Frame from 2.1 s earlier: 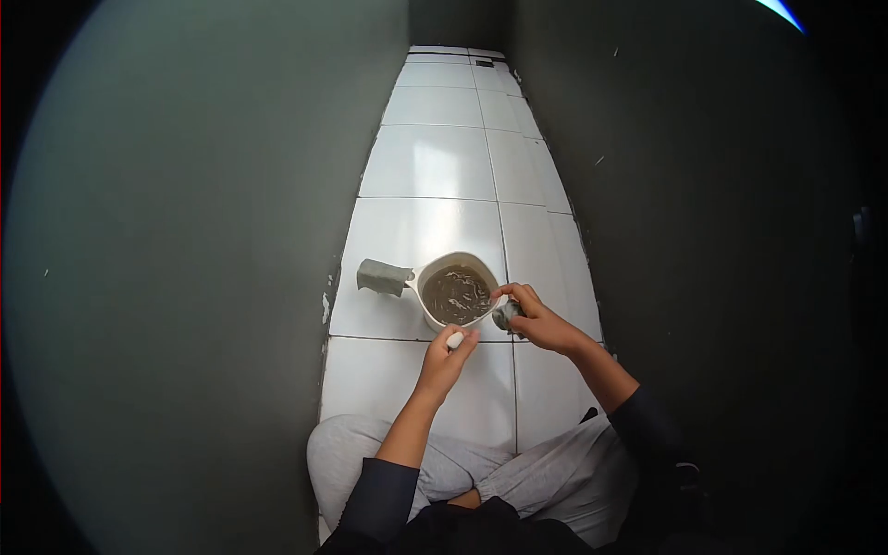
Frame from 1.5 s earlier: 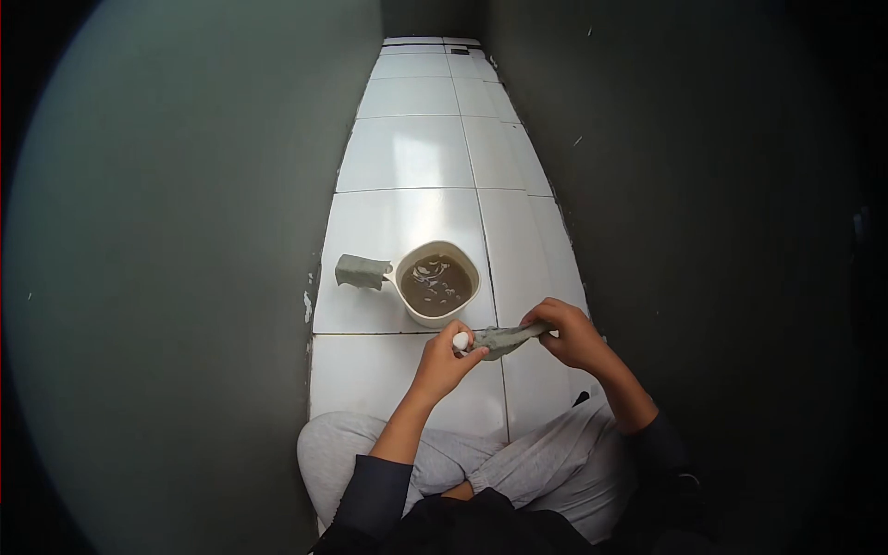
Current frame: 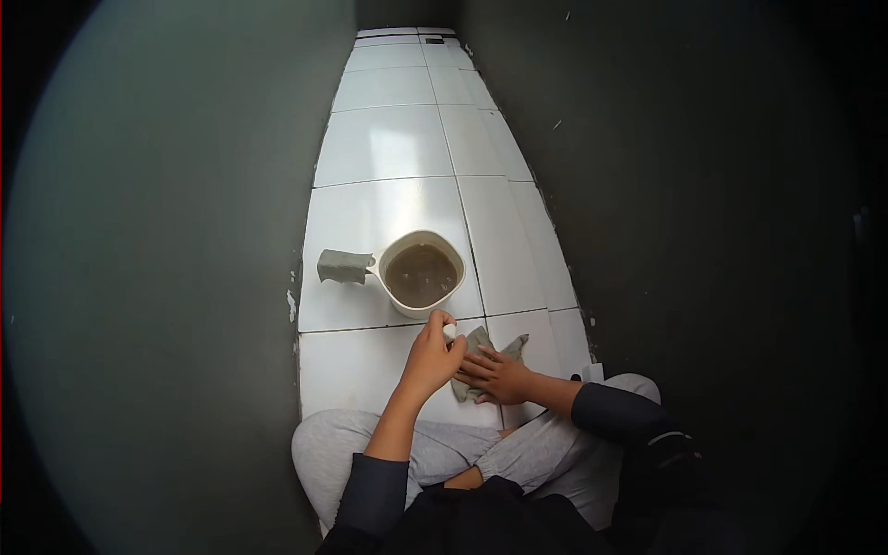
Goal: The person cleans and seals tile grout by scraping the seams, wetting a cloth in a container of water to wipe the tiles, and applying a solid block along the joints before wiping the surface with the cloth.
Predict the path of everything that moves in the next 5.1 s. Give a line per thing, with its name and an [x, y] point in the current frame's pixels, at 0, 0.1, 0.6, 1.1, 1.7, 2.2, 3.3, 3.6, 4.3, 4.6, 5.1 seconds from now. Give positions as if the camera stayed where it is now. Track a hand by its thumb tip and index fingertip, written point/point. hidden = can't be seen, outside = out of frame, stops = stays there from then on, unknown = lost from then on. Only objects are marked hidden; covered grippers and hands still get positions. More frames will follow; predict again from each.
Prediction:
gray-green wiping cloth: [484, 364] [487, 354] [490, 328] [493, 304] [479, 251] [463, 329] [327, 353] [323, 338] [324, 334] [402, 337] [537, 320]
small white block: [450, 332] [451, 335] [474, 345] [494, 361] [495, 357] [442, 373] [390, 370] [384, 363] [388, 361] [418, 364] [486, 375]
left hand: [462, 337]/[449, 323] [462, 344]/[446, 325] [484, 349]/[478, 335] [503, 368]/[498, 353] [504, 362]/[499, 349] [452, 379]/[444, 363] [399, 377]/[393, 360] [394, 370]/[387, 354] [400, 366]/[388, 349] [435, 373]/[425, 351] [495, 384]/[488, 366]
right hand: [478, 401]/[453, 376] [474, 386]/[461, 351] unknown

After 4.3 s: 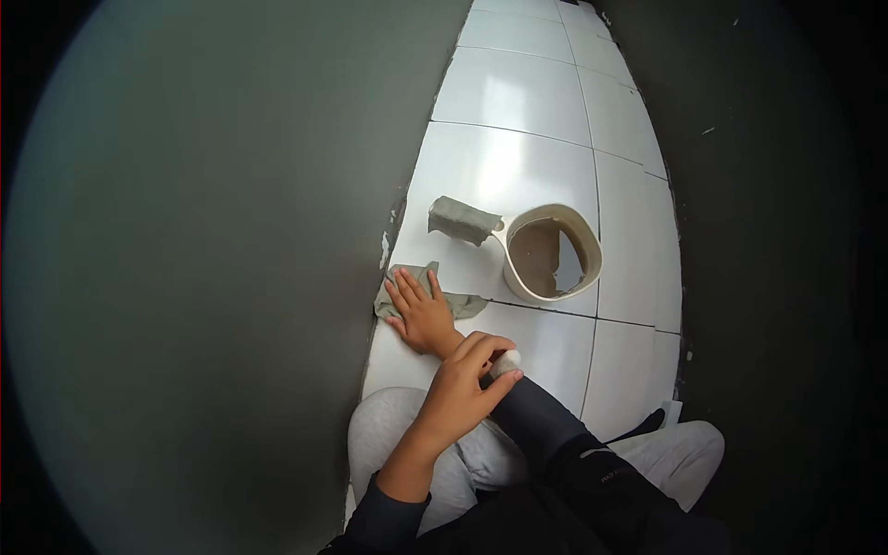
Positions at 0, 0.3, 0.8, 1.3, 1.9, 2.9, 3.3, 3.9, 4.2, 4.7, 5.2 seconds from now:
gray-green wiping cloth: [416, 293] [508, 320] [644, 339] [652, 325] [630, 368] [615, 399] [648, 392] [630, 388] stops
small white block: [506, 364] [544, 379] [604, 405] [595, 399] [623, 412] [684, 346] [663, 323] [659, 286] [657, 316] [657, 307] [657, 296]
left hand: [519, 374]/[511, 349] [560, 395]/[557, 366] [609, 417]/[610, 395] [604, 409]/[603, 389] [626, 422]/[627, 399] [617, 407]/[611, 364] [639, 388]/[648, 381] [621, 369]/[620, 360] stops
right hand: [388, 317]/[391, 281] [485, 359]/[477, 315] [622, 369]/[624, 330] [634, 351]/[635, 317] [647, 376]/[643, 358] [683, 358]/[686, 331] [659, 328]/[666, 317] [656, 286]/[662, 286] [655, 313]/[663, 313] [655, 308]/[662, 305] [656, 300]/[662, 299]

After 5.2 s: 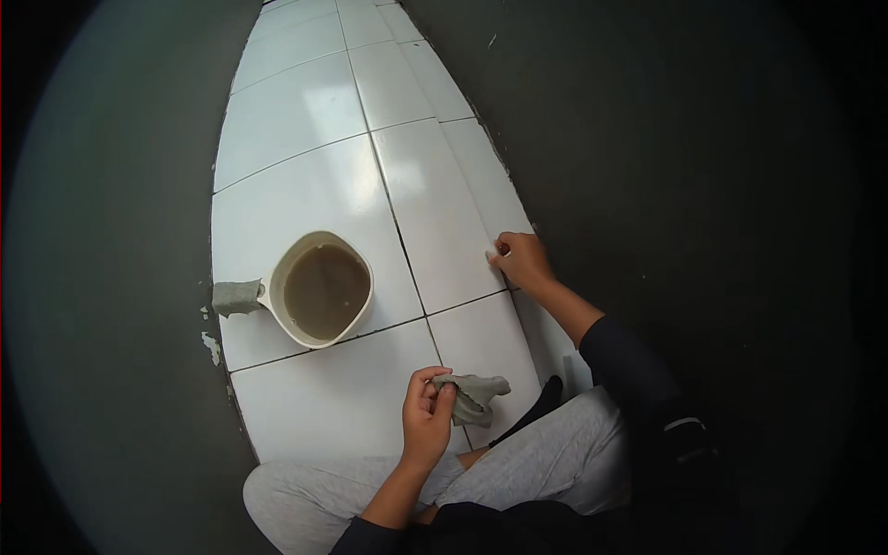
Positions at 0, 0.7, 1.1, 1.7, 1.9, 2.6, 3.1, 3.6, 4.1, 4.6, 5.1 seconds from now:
gray-green wiping cloth: [473, 395] [474, 398] [475, 400] [466, 406] [462, 406] [464, 405] [462, 406] [448, 422] [448, 392] [452, 388] [466, 405]
small white block: [493, 255] [485, 236] [500, 275] [499, 286] [488, 299] [492, 297] [489, 296] [464, 307] [496, 297] [487, 301] [437, 319]
right hand: [492, 261]/[501, 255] [484, 240]/[494, 233] [499, 276]/[507, 267] [493, 290]/[492, 273] [489, 308]/[484, 291] [499, 297]/[502, 297] [494, 300]/[497, 297] [472, 305]/[474, 306] [502, 298]/[504, 294] [493, 301]/[494, 298] [445, 318]/[447, 317]

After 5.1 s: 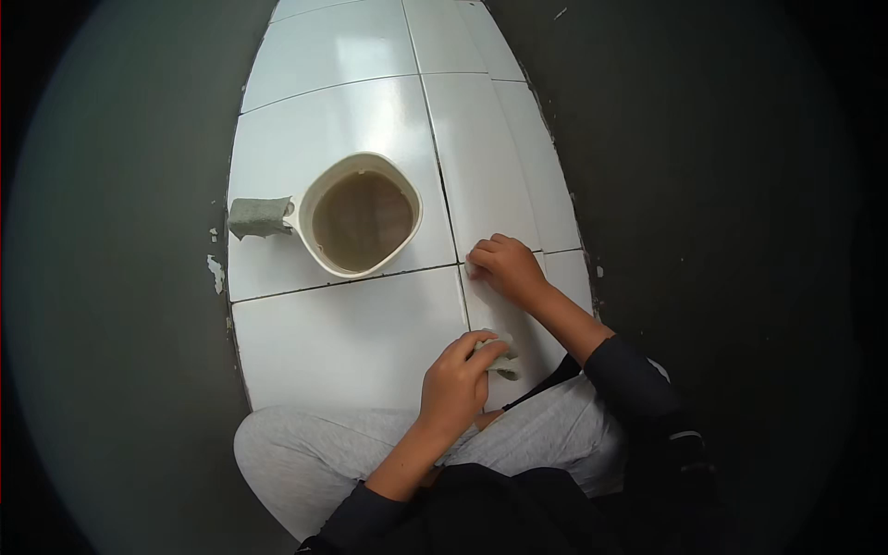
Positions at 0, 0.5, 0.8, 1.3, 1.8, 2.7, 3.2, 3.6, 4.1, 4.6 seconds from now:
gray-green wiping cloth: [502, 358] [496, 360] [500, 360] [497, 358] [498, 360] [498, 363] [499, 360] [501, 357] [488, 326] [462, 306]
small white block: [472, 268] [471, 268] [462, 268] [462, 273] [465, 280] [462, 281] [461, 277] [461, 273] [546, 212] [561, 195]
left hand: [471, 367]/[501, 346] [469, 369]/[498, 347] [472, 371]/[499, 349] [470, 368]/[495, 346] [472, 368]/[496, 349] [471, 369]/[495, 351] [474, 370]/[499, 350] [478, 368]/[502, 347] [477, 348]/[488, 329] [478, 339]/[455, 300]
right hand: [480, 268]/[483, 267] [479, 270]/[481, 264] [468, 273]/[467, 265] [467, 279]/[468, 272] [469, 287]/[469, 277] [467, 282]/[468, 277] [467, 281]/[464, 274] [466, 282]/[464, 271] [537, 223]/[552, 207] [553, 205]/[569, 190]

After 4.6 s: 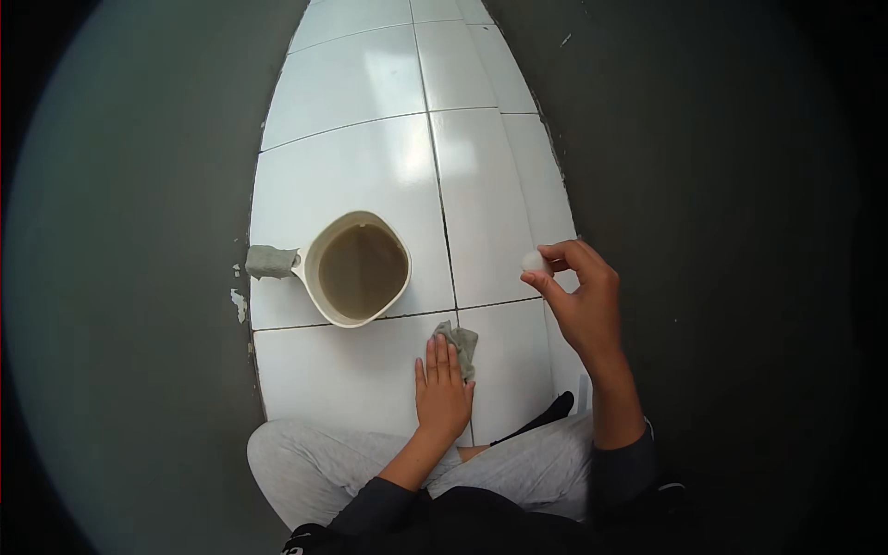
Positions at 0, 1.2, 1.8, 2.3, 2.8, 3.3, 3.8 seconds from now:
cream plastic water dipper with cloth-covered handle: [357, 269] [357, 269] [357, 269] [357, 269] [357, 269] [360, 263] [371, 305]
gray-green wiping cloth: [457, 350] [534, 307] [542, 252] [542, 256] [504, 348] [335, 401] [334, 411]
small white block: [536, 264] [611, 234] [614, 239] [615, 235] [542, 267] hidden hidden
left hand: [471, 381]/[450, 344] [529, 334]/[533, 298] [552, 263]/[537, 226] [542, 278]/[537, 240] [480, 343]/[476, 336] [296, 389]/[304, 385] [276, 391]/[290, 389]
right hand: [525, 275]/[545, 258] [598, 241]/[617, 230] [606, 248]/[624, 234] [605, 240]/[623, 228] [522, 276]/[539, 254] [373, 355]/[369, 339] [397, 390]/[397, 369]

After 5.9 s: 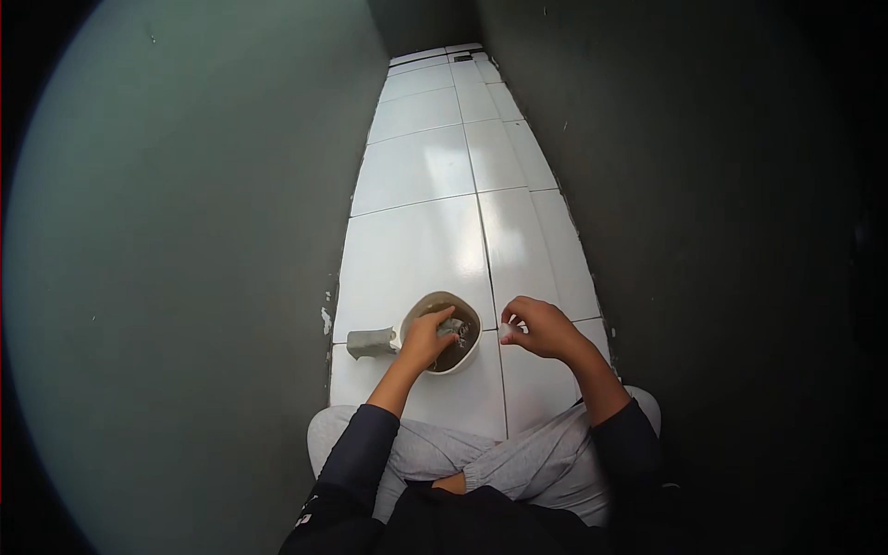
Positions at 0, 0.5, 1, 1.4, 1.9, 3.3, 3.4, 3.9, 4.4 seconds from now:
cream plastic water dipper with cloth-covered handle: [441, 332] [441, 332] [441, 332] [441, 332] [441, 332] [435, 324] [429, 315] [407, 272] [403, 272]
left hand: [458, 331]/[454, 309] [448, 337]/[454, 328] [457, 314]/[447, 318] [463, 304]/[447, 326] [455, 313]/[448, 333] [447, 369]/[436, 365] [439, 359]/[428, 356] [416, 307]/[403, 303] [420, 303]/[404, 291]

